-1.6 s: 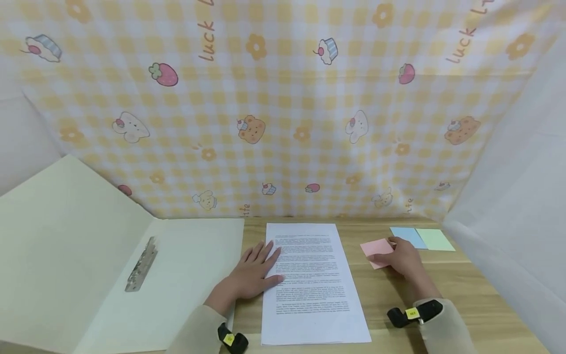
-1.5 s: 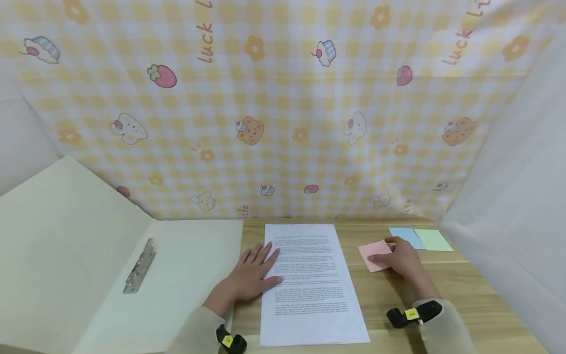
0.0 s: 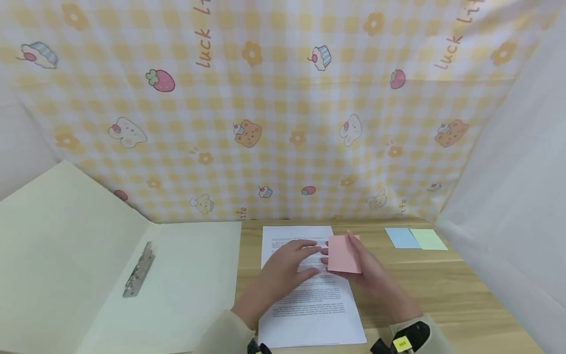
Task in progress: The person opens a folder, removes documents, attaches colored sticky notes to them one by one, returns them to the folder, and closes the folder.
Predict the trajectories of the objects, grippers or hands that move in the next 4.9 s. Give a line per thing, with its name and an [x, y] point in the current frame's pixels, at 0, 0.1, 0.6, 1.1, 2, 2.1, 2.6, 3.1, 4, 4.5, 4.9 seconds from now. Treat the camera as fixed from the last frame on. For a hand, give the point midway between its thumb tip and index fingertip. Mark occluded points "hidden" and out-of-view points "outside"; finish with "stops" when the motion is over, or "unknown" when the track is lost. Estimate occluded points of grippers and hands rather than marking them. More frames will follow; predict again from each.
pink sticky note pad: [344, 254] [341, 254] [336, 260] [339, 260] [331, 273] [330, 274] [337, 271] [355, 259] [382, 265] [384, 270] [384, 271]
single pink sticky note: hidden hidden [334, 256] [336, 251] [320, 245] [319, 245] [304, 234] [301, 235] [296, 236] stops
left hand: [317, 261] [329, 262] [333, 261] [331, 261] [313, 241] [311, 240] [295, 229] [292, 230] [291, 236] stops
right hand: [336, 237] [333, 238] [328, 240] [329, 239] [313, 267] [313, 269] [319, 268] [344, 257] [378, 261] [383, 266] [387, 267]

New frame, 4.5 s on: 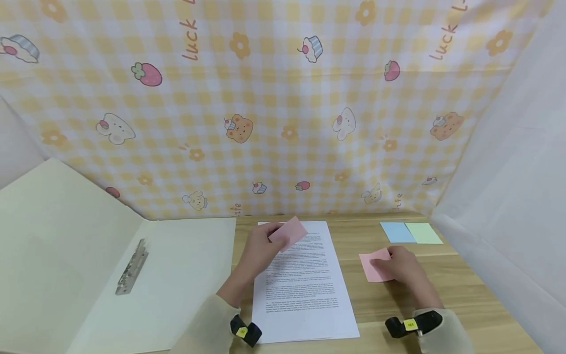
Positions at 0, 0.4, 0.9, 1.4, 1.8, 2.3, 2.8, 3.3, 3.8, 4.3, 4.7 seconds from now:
single pink sticky note: [289, 233] [289, 234] [294, 237] [301, 242] [296, 243] [288, 246] [276, 248] [276, 251] stops
left hand: [284, 233] [285, 234] [291, 238] [295, 244] [294, 249] [272, 235] [262, 240] [262, 242] [261, 244] [265, 246] [266, 249]
right hand: [378, 261] [381, 262] [342, 245] [304, 244] [301, 241] [294, 237] [283, 241] stops

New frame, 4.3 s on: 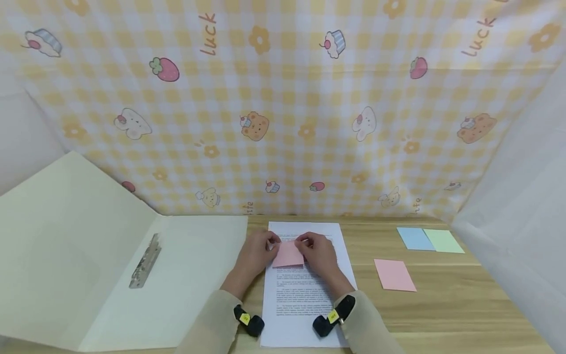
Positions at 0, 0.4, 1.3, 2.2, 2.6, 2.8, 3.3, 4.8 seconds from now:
left hand: [276, 247] [278, 249] [276, 254] [273, 254] [276, 257] stops
right hand: [293, 243] [293, 243] [279, 243] [270, 250] [285, 251] [296, 253] [305, 246] [409, 243]

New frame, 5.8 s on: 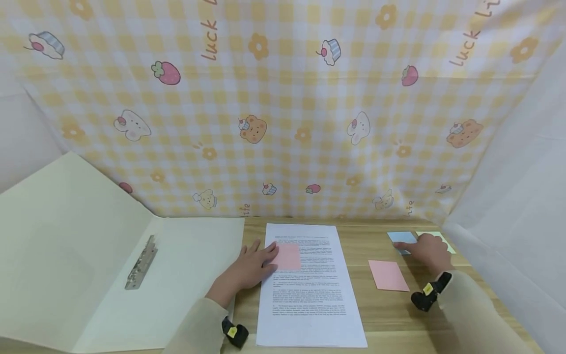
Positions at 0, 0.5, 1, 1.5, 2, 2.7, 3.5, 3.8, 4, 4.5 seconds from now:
blue sticky note pad: [404, 242] [403, 242] [406, 244] [407, 241] [388, 246] [355, 258] [331, 274] [332, 277] stops
right hand: [407, 250] [405, 248] [406, 243] [403, 238] [384, 233] [352, 241] [333, 256] stops

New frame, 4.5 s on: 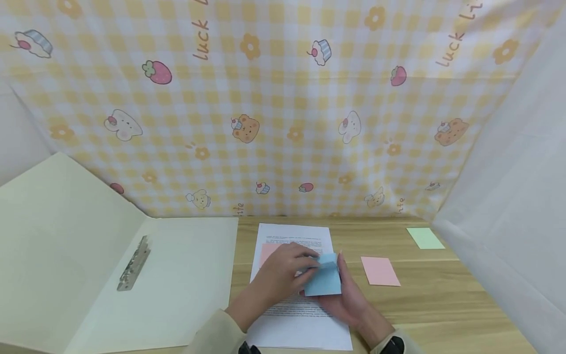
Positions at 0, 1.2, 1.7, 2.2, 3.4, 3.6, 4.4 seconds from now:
blue sticky note pad: [323, 276] [314, 286] [316, 288] [335, 278] [410, 260] [414, 263] [413, 273]
single blue sticky note: [323, 265] [305, 255] [280, 231] [282, 233] [292, 243] stops
left hand: [316, 272] [297, 251] [271, 228] [274, 230] [288, 246] stops
right hand: [323, 254] [301, 275] [303, 279] [329, 272] [415, 253] [420, 255] [420, 267]

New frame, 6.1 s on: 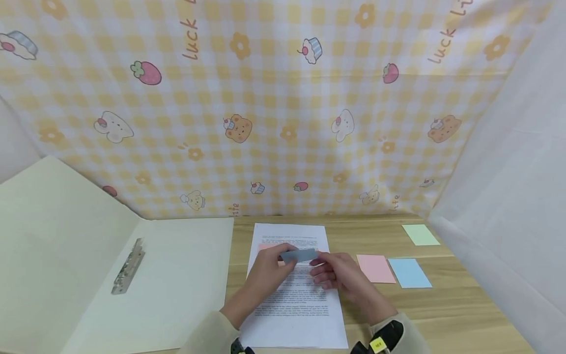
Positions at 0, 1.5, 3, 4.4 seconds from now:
single blue sticky note: [299, 256] [305, 276] [305, 283] [309, 284]
left hand: [295, 259] [290, 271] [291, 271] [293, 284]
right hand: [310, 261] [313, 270] stops

